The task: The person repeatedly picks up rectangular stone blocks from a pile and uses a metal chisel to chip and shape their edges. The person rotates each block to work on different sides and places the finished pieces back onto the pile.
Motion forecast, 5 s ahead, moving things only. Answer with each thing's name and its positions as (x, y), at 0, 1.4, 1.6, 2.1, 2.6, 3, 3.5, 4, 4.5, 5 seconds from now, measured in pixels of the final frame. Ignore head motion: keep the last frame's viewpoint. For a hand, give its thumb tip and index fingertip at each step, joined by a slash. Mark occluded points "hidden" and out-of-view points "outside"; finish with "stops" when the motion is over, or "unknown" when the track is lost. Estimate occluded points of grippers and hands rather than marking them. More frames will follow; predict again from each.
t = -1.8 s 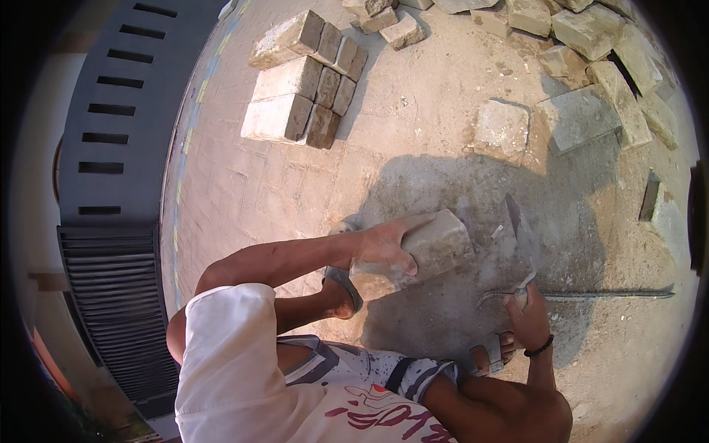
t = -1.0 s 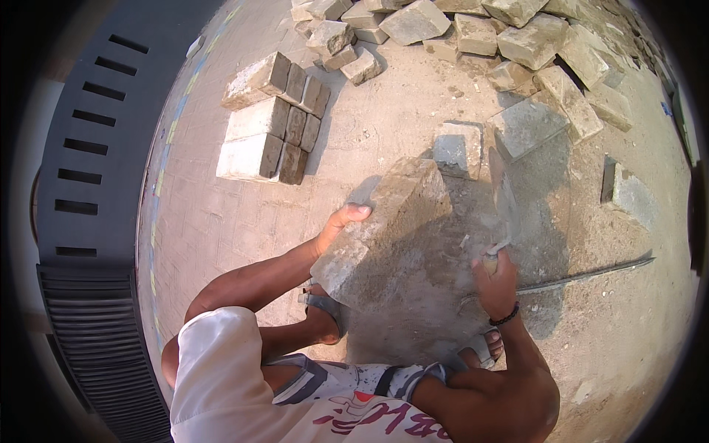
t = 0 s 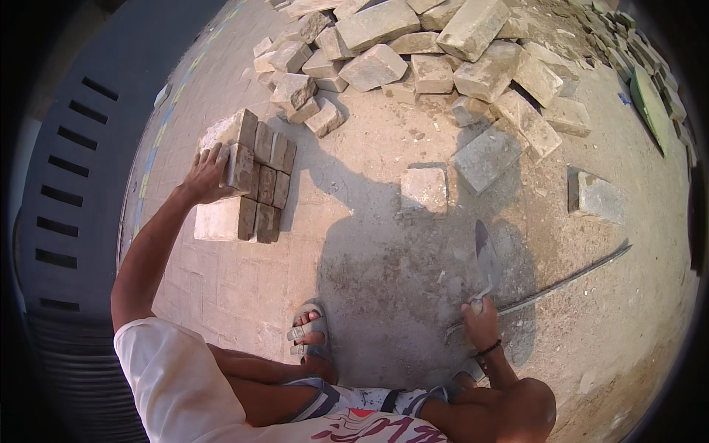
metal trowel: (483, 264) (497, 221) (483, 223) (498, 211) (505, 234) (486, 203) (491, 224) (438, 247) (480, 248) (494, 252)
rectangular stone block: (485, 158) (463, 208) (459, 205) (463, 205) (457, 223) (439, 225) (422, 245) (419, 249) (436, 245) (433, 239)
left hand: (232, 192)/(228, 144) (455, 225)/(449, 151) (456, 229)/(439, 152) (443, 212)/(475, 181) (444, 241)/(431, 201) (429, 248)/(406, 212) (415, 240)/(381, 230) (396, 240)/(373, 220) (424, 232)/(401, 208) (391, 256)/(431, 230)
right hand: (464, 309)/(470, 303) (481, 283)/(486, 268) (476, 261)/(480, 257) (489, 253)/(489, 248) (493, 271)/(496, 265) (483, 265)/(490, 253) (474, 282)/(483, 277) (442, 296)/(450, 287) (462, 296)/(468, 287) (472, 293)/(472, 290)

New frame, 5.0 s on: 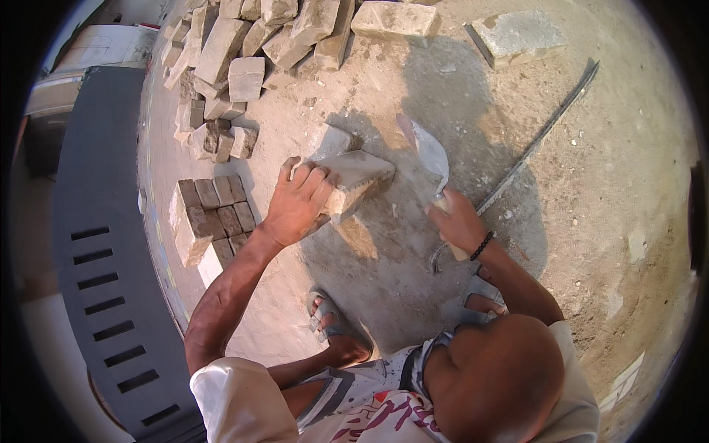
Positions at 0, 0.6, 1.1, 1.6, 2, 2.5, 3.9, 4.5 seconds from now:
metal trowel: (431, 155) (377, 195) (419, 172) (420, 180) (434, 180) (422, 128) (461, 115) (462, 147)
rectangular stone block: (352, 182) (359, 214) (363, 208) (364, 208) (362, 192) (391, 164) (405, 110) (350, 198)
left hand: (326, 218)/(334, 177) (358, 237)/(324, 215) (361, 236)/(324, 213) (366, 237)/(329, 210) (373, 211)/(332, 184) (404, 188)/(371, 166) (416, 156)/(374, 124) (330, 179)/(322, 174)
right hand: (428, 208)/(434, 204) (416, 241)/(422, 221) (435, 213)/(442, 200) (436, 233)/(443, 217) (453, 219)/(460, 203) (482, 174)/(485, 157) (461, 174)/(465, 164) (463, 214)/(468, 202)

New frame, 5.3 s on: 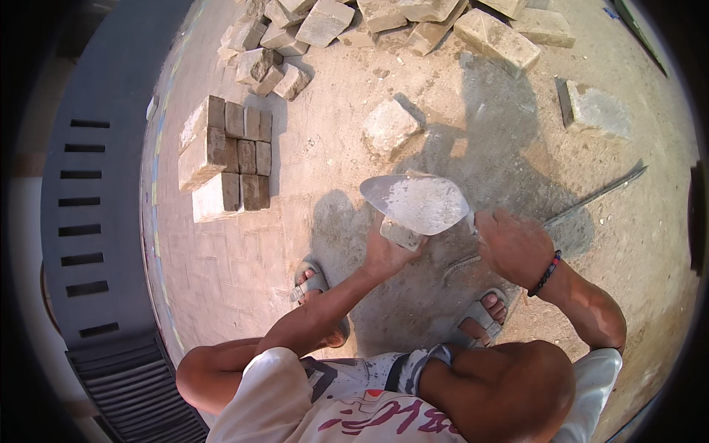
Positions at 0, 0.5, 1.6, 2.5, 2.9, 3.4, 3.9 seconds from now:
metal trowel: (423, 204) (437, 202) (444, 110) (426, 151) (464, 147) (461, 188) (463, 188)
rectangular stone block: (404, 221) (418, 159) (425, 141) (420, 142) (417, 167) (406, 197) (403, 198)
left hand: (420, 239)/(405, 202) (441, 211)/(418, 178) (439, 177)/(411, 148) (435, 188)/(412, 153) (426, 201)/(400, 167) (417, 208)/(411, 170) (404, 172)/(416, 161)
right hand: (489, 250)/(488, 229) (501, 239)/(504, 218) (500, 190)/(502, 169) (497, 198)/(503, 175) (506, 204)/(512, 186) (473, 231)/(476, 230) (471, 239)/(475, 232)

